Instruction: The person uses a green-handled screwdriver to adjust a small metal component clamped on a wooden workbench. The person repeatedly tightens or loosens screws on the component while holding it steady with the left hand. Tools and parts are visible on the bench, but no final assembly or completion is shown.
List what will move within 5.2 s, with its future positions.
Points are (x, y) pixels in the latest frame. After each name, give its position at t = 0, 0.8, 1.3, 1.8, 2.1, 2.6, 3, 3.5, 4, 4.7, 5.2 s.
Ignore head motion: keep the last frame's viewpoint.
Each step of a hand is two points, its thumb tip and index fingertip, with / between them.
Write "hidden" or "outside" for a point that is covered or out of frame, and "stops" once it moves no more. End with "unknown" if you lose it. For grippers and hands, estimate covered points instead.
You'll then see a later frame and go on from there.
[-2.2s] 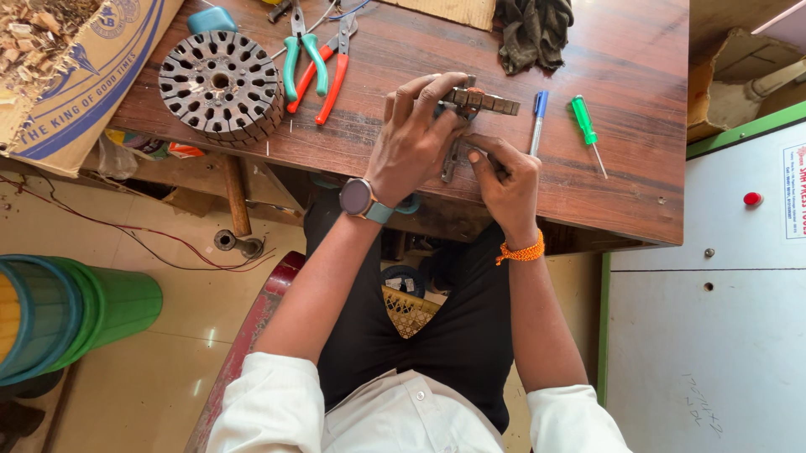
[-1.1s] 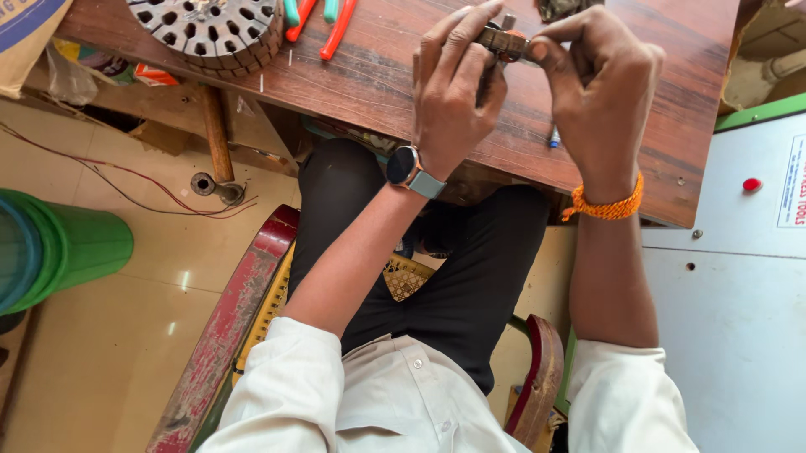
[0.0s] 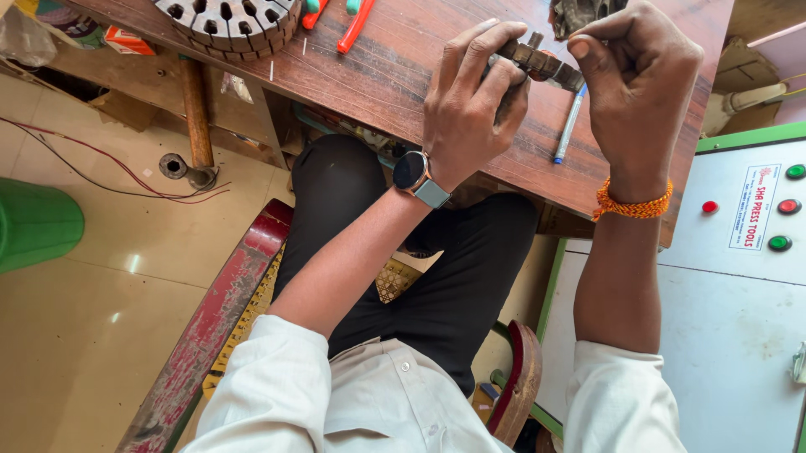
slotted metal stator with copper winding on a shaft: (534, 60) (535, 63) (540, 69) (540, 70) (537, 70) (522, 65) (523, 57) (535, 62) (522, 59) (514, 61) (479, 50)
left hand: (522, 81)/(513, 78) (522, 81)/(519, 66) (533, 82)/(560, 44) (533, 81)/(552, 48) (516, 89)/(551, 51) (498, 104)/(505, 96) (495, 93)/(505, 78) (524, 82)/(522, 72) (510, 69)/(494, 67) (496, 84)/(478, 84) (451, 66)/(441, 65)
right hand: (575, 32)/(584, 41) outside/(573, 10) (597, 45)/(608, 47) (543, 102)/(548, 103) (511, 111)/(510, 107) (500, 120)/(504, 112) (503, 105)/(509, 96) (508, 103)/(514, 95) (500, 106)/(505, 98) (501, 115)/(506, 110) (496, 122)/(503, 110)

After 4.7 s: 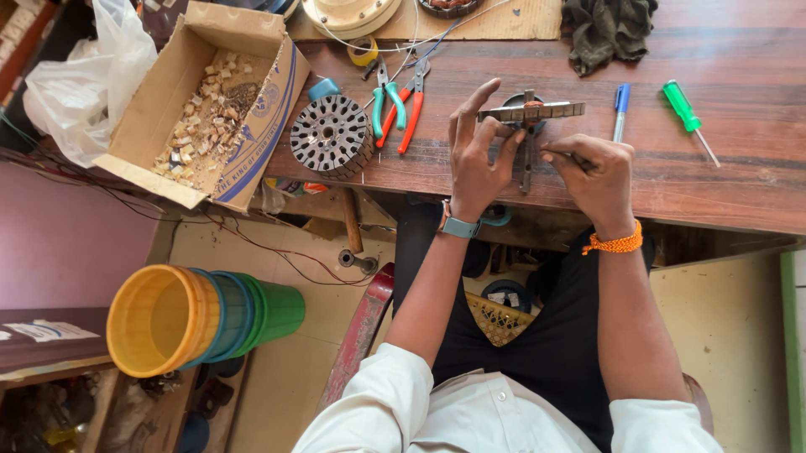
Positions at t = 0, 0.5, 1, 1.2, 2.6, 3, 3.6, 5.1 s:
slotted metal stator with copper winding on a shaft: (531, 112) (506, 114) (485, 120) (504, 119) (549, 112) (553, 113) (548, 116) (540, 111)
left hand: (522, 133)/(508, 139) (485, 133)/(477, 135) (475, 130)/(451, 136) (488, 132)/(475, 129) (546, 134)/(535, 141) (546, 131)/(537, 131) (549, 134)/(545, 96) (521, 150)/(519, 147)
right hand: (547, 154)/(549, 149) (530, 162)/(530, 151) (515, 166)/(517, 163) (519, 174)/(525, 164) (572, 79)/(569, 79) unknown

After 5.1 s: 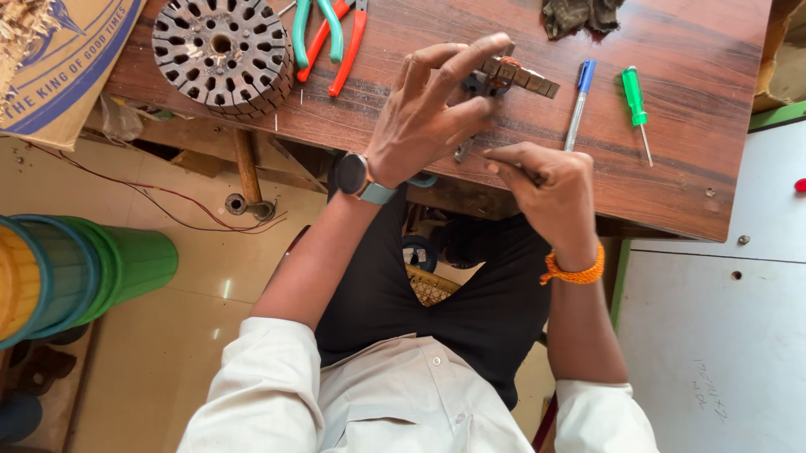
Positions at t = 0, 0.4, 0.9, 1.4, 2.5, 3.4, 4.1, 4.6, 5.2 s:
slotted metal stator with copper winding on a shaft: (510, 74) (497, 61) (504, 64) (511, 74) stops
left hand: (480, 117)/(479, 113) (493, 91)/(476, 92) (500, 88)/(480, 92) (508, 91)/(521, 48) (485, 113)/(479, 112) (499, 85)/(487, 87) (506, 90)/(517, 54) (499, 94)/(524, 50) (496, 104)/(482, 98)
right hand: (495, 162)/(489, 151) (532, 60)/(539, 62) (527, 18)/(529, 18) (570, 20)/(576, 22) (494, 157)/(495, 149) (528, 18)/(540, 26) (559, 74)/(569, 78) (501, 122)/(503, 122) (530, 130)/(534, 125)

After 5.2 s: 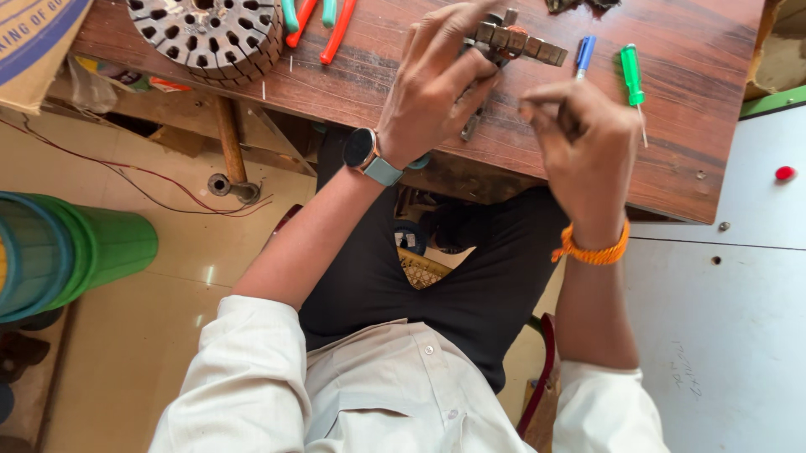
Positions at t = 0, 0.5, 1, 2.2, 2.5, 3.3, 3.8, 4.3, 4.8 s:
left hand: (494, 79)/(480, 70) (500, 61)/(484, 60) (501, 57)/outside (490, 84)/(483, 71) (499, 75)/(487, 70) (504, 65)/(495, 60) (500, 58)/(477, 45) (503, 64)/outside (499, 60)/(521, 18)
right hand: (529, 104)/(534, 99) outside/(556, 20) outside/(563, 1) (517, 121)/(519, 115) (551, 45)/(562, 54) outside outside/(533, 2) unknown

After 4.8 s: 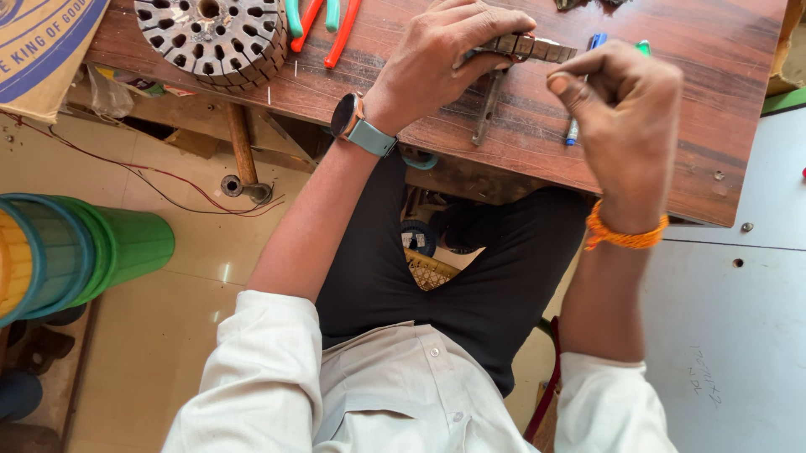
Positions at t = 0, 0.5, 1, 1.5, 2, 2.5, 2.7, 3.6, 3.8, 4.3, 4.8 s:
left hand: (505, 61)/(527, 18) (503, 60)/(528, 19) (498, 63)/(531, 21) (488, 81)/(494, 64) (497, 105)/(488, 50) (502, 106)/(499, 54) (492, 101)/(493, 56) (502, 106)/(496, 54) (499, 106)/(494, 56) (494, 101)/(508, 81) (489, 132)/(521, 109)
right hand: (547, 68)/(555, 69) (548, 73)/(552, 75) (521, 101)/(515, 96) (507, 139)/(504, 134) (515, 127)/(507, 121) (510, 125)/(509, 125) (513, 129)/(506, 121) (519, 121)/(511, 112) (518, 121)/(511, 110) (513, 121)/(510, 110) (510, 139)/(512, 138)

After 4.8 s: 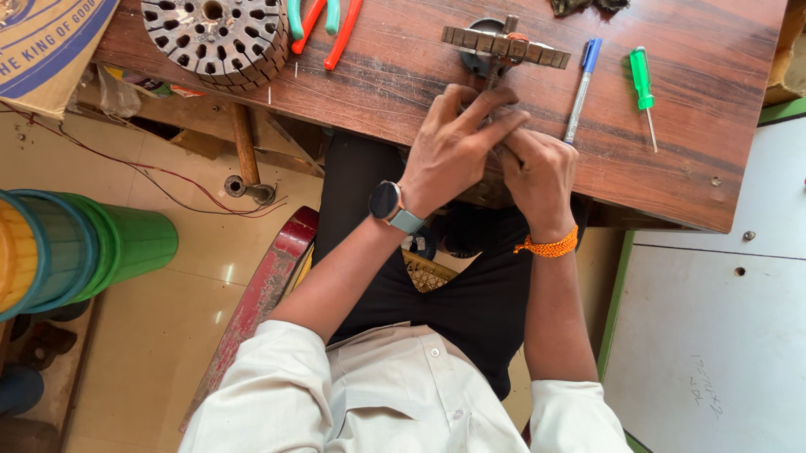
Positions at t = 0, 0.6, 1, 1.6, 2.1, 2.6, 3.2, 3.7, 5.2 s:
pen with blue cap: (582, 91) (565, 79) (550, 59) (543, 90) stops
left hand: (486, 135)/(517, 112) (477, 185)/(498, 175) (477, 150)/(499, 130) (492, 92)/(524, 65) (514, 82)/(507, 83) (507, 71)/(505, 80) (524, 63)/(534, 17) (512, 64)/(525, 25) (511, 71)/(493, 71)
right hand: (507, 142)/(509, 141) (522, 101)/(509, 93) (532, 86)/(528, 71) (521, 140)/(515, 120) (537, 59)/(545, 59) (547, 9)/(556, 20) (562, 3)/outside (539, 71)/(540, 66) outside/(565, 16)

